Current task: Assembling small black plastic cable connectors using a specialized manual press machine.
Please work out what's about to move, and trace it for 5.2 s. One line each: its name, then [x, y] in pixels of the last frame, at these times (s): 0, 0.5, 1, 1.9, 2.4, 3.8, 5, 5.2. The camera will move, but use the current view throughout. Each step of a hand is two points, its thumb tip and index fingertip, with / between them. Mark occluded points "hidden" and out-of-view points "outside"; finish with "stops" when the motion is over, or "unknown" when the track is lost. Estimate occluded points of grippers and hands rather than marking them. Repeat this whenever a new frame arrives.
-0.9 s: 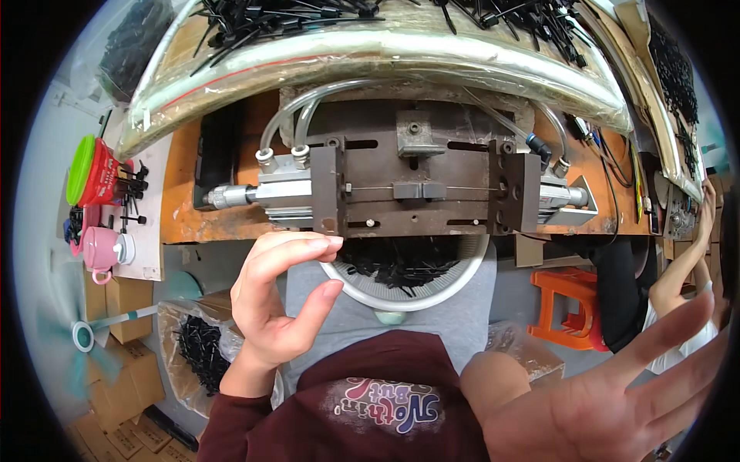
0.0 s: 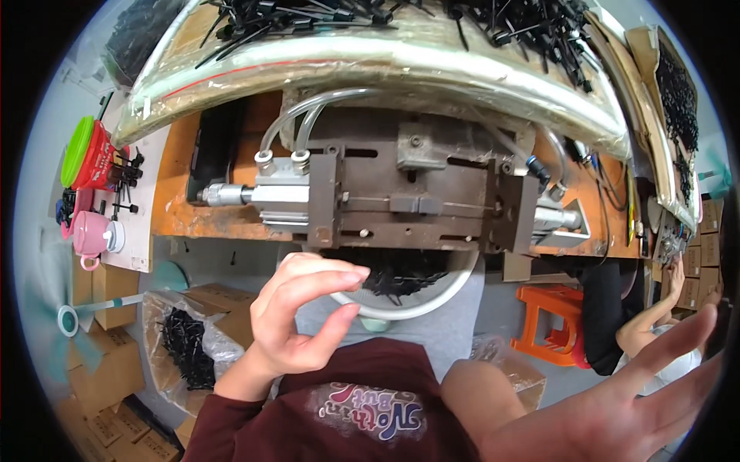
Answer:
left hand: [352, 308]/[348, 279] [352, 313]/[348, 285] [361, 311]/[357, 282] [363, 320]/[369, 305] [348, 318]/[351, 295] [382, 323]/[415, 302] [372, 331]/[390, 311] [364, 332]/[382, 307]

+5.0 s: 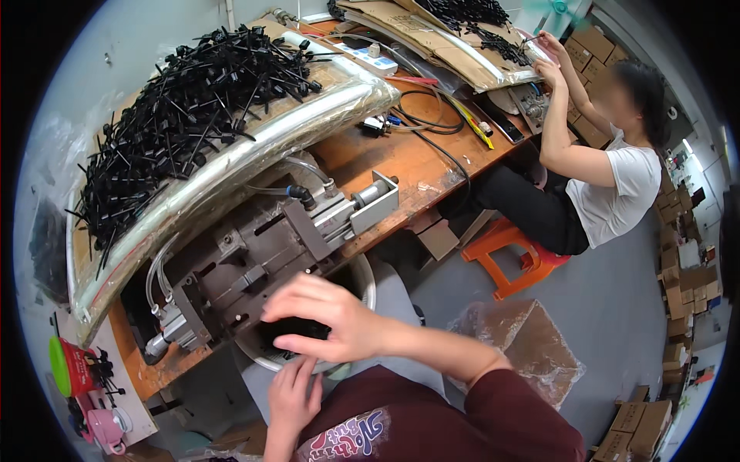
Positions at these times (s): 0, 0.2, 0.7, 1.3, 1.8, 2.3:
left hand: [318, 378]/[314, 355] [325, 383]/[319, 357] [320, 377]/[317, 367] [308, 383]/[297, 376] outside outside
right hand: [279, 339]/[270, 313] [340, 372]/[336, 358] [326, 370]/[331, 363] [337, 359]/[335, 353] [328, 384]/[321, 378] [328, 380]/[323, 374]

